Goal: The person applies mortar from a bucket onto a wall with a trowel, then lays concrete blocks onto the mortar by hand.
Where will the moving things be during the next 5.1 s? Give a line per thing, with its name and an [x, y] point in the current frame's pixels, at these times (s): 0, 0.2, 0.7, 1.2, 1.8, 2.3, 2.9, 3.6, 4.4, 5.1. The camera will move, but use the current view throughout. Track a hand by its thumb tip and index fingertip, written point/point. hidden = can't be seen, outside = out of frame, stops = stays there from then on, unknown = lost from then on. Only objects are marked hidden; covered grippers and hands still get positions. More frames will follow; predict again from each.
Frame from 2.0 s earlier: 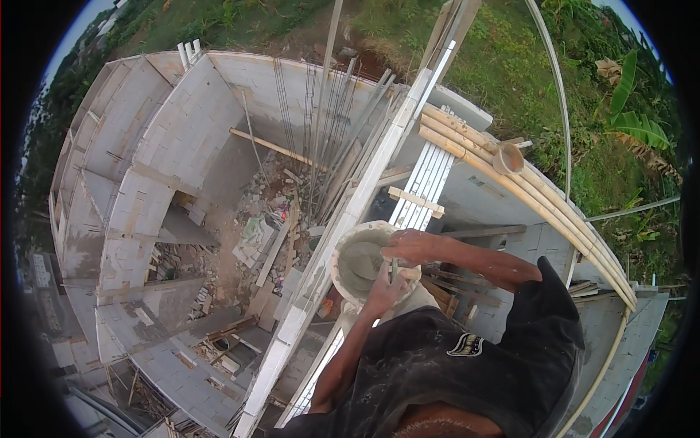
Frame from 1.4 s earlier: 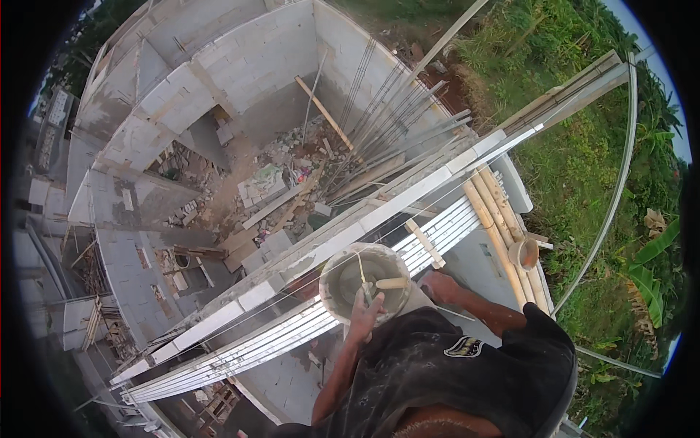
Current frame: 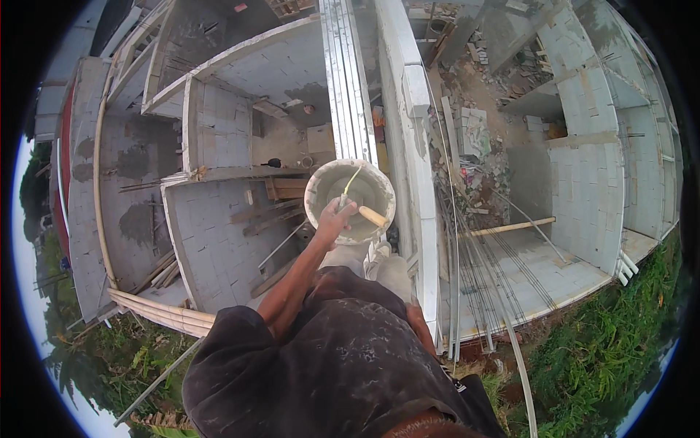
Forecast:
mortar-stained plastic bucket: [350, 201] [354, 201] [356, 203] [358, 186] [357, 182] [358, 192] [361, 192] [360, 190] [363, 192] [363, 184]
wooden-handled trowel: [362, 211] [367, 208] [366, 210] [367, 191] [367, 187] [371, 184] [357, 193] [366, 198] stops
left hand: [354, 205]/[353, 205] [351, 206]/[351, 207] [358, 204]/[356, 207] [352, 186]/[354, 193] [322, 179]/[324, 180] [335, 172]/[340, 173] [340, 172]/[344, 172] [339, 170]/[341, 171] [344, 173]/[347, 175] [338, 165]/[342, 167]
right hand: [404, 303]/[411, 295] [409, 314]/[414, 304] [411, 313]/[417, 300] [386, 231]/[389, 217] [376, 191]/[376, 185] [377, 193]/[375, 183] [362, 208]/[362, 198] [372, 211]/[371, 201] [371, 211]/[378, 207] [373, 213]/[377, 206]

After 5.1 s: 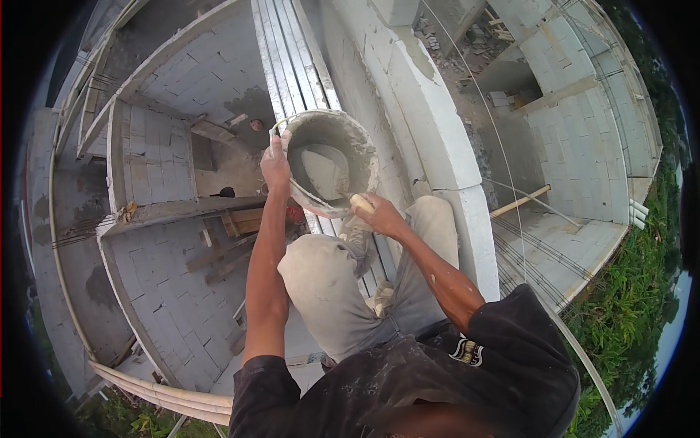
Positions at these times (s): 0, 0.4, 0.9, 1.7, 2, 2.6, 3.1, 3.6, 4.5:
mortar-stained plastic bucket: [326, 162] [327, 160] [325, 163] [332, 161] [331, 162] [334, 171] [335, 174] [332, 166] [333, 164]
wooden-handled trowel: [342, 192] [415, 145] [469, 144] [488, 198] [489, 213] [379, 192] [342, 201] [341, 195] [495, 227]
left hand: [275, 137]/[284, 143] [276, 138]/[286, 142] [273, 140]/[284, 144] [281, 132]/[290, 136] [281, 134]/[290, 136] [290, 136]/[294, 142] [297, 138]/[302, 144] [287, 129]/[292, 136] [287, 122]/[298, 130]
right hand: [355, 208]/[360, 196] [436, 169]/[433, 161] [465, 180]/[480, 160] [471, 240]/[486, 219] [478, 253]/[494, 235] [393, 225]/[403, 206] [343, 215]/[353, 207] [345, 216]/[355, 205] [488, 264]/[501, 250]

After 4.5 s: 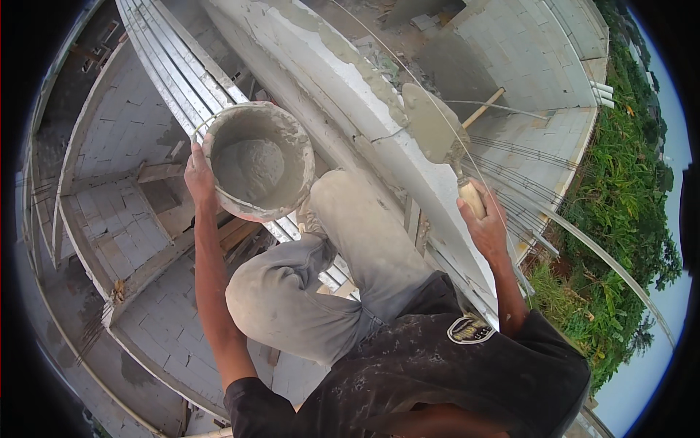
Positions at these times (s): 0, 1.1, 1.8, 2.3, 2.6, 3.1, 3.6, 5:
mortar-stained plastic bucket: [258, 161] [260, 164] [266, 163] [270, 171] [262, 167] [256, 158] [258, 158] [263, 157]
wooden-handled trowel: [452, 160] [436, 166] [436, 156] [299, 168] [290, 189] [296, 164] [344, 47] [470, 212]
left hand: [195, 145]/[211, 145] [200, 146]/[211, 144] [206, 137]/[217, 139] [218, 146]/[226, 150] [206, 147]/[216, 150] [198, 147]/[207, 147] [202, 144]/[213, 143] [202, 139]/[215, 138]
right hand: [457, 203]/[467, 182] [440, 196]/[451, 175] [436, 193]/[450, 169] [302, 188]/[303, 175] [293, 204]/[301, 191] [308, 180]/[313, 168] [351, 73]/[360, 50] [466, 243]/[475, 219]

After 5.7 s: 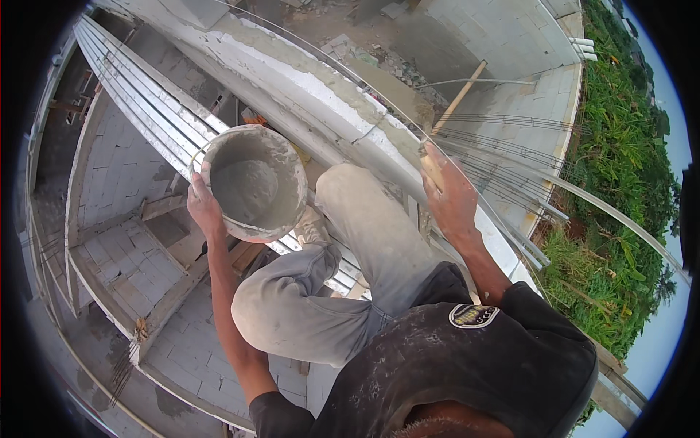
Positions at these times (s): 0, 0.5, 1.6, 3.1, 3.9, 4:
wooden-handled trowel: [421, 131] [407, 117] [405, 124] [387, 135] [302, 190] [302, 192]
right hand: [422, 179]/[423, 151] [409, 166]/[411, 134] [398, 170]/[409, 139] [396, 170]/[402, 144] [333, 210]/[333, 189] [327, 209]/[326, 190]

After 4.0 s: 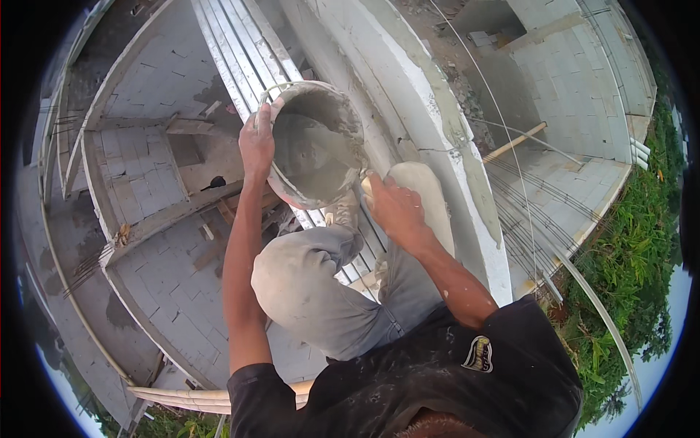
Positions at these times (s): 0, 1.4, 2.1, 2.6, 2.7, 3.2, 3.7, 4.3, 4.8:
mortar-stained plastic bucket: [313, 143] [303, 142] [306, 144] [310, 144] [308, 146] [294, 147] [296, 145] [282, 131] [272, 115]
wooden-handled trowel: [357, 170] [455, 115] [487, 188] [486, 207] [484, 208] [325, 145] [341, 142] [313, 157] [320, 101]
left hand: [261, 108]/[267, 113] [250, 111]/[256, 113] [253, 110]/[260, 115] [258, 109]/[266, 112] [256, 109]/[264, 114] [232, 118]/[245, 120] [240, 112]/[251, 117] [238, 92]/[244, 97] [213, 117]/[226, 113]
right hand: [375, 196]/[380, 178] [457, 146]/[470, 127] [475, 227]/[493, 206] [474, 243]/[492, 222] [470, 242]/[490, 222] [342, 177]/[343, 161] [371, 151]/[367, 139] [335, 170]/[332, 152] [323, 139]/[327, 117]

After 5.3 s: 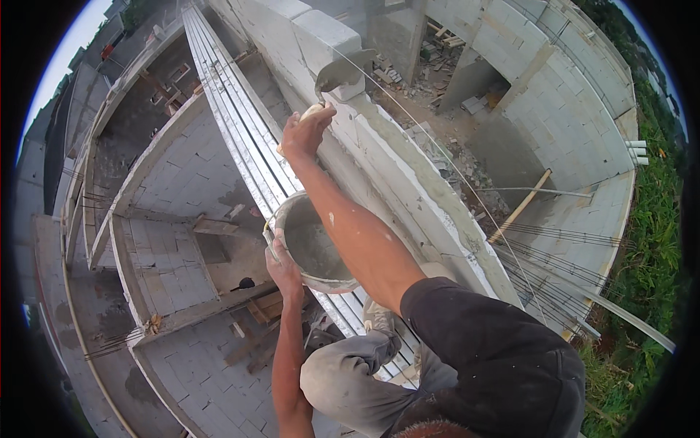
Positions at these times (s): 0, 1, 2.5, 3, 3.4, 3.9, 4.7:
wooden-handled trowel: [324, 88] [296, 115] [351, 164] [332, 102] [309, 134] [362, 270] [351, 279]
right hand: [295, 116]/[328, 107] [281, 149]/[312, 132] [355, 189]/[370, 173] [325, 117]/[311, 114] [290, 136]/[278, 142] [387, 271]/[393, 253] [363, 273]/[357, 290]

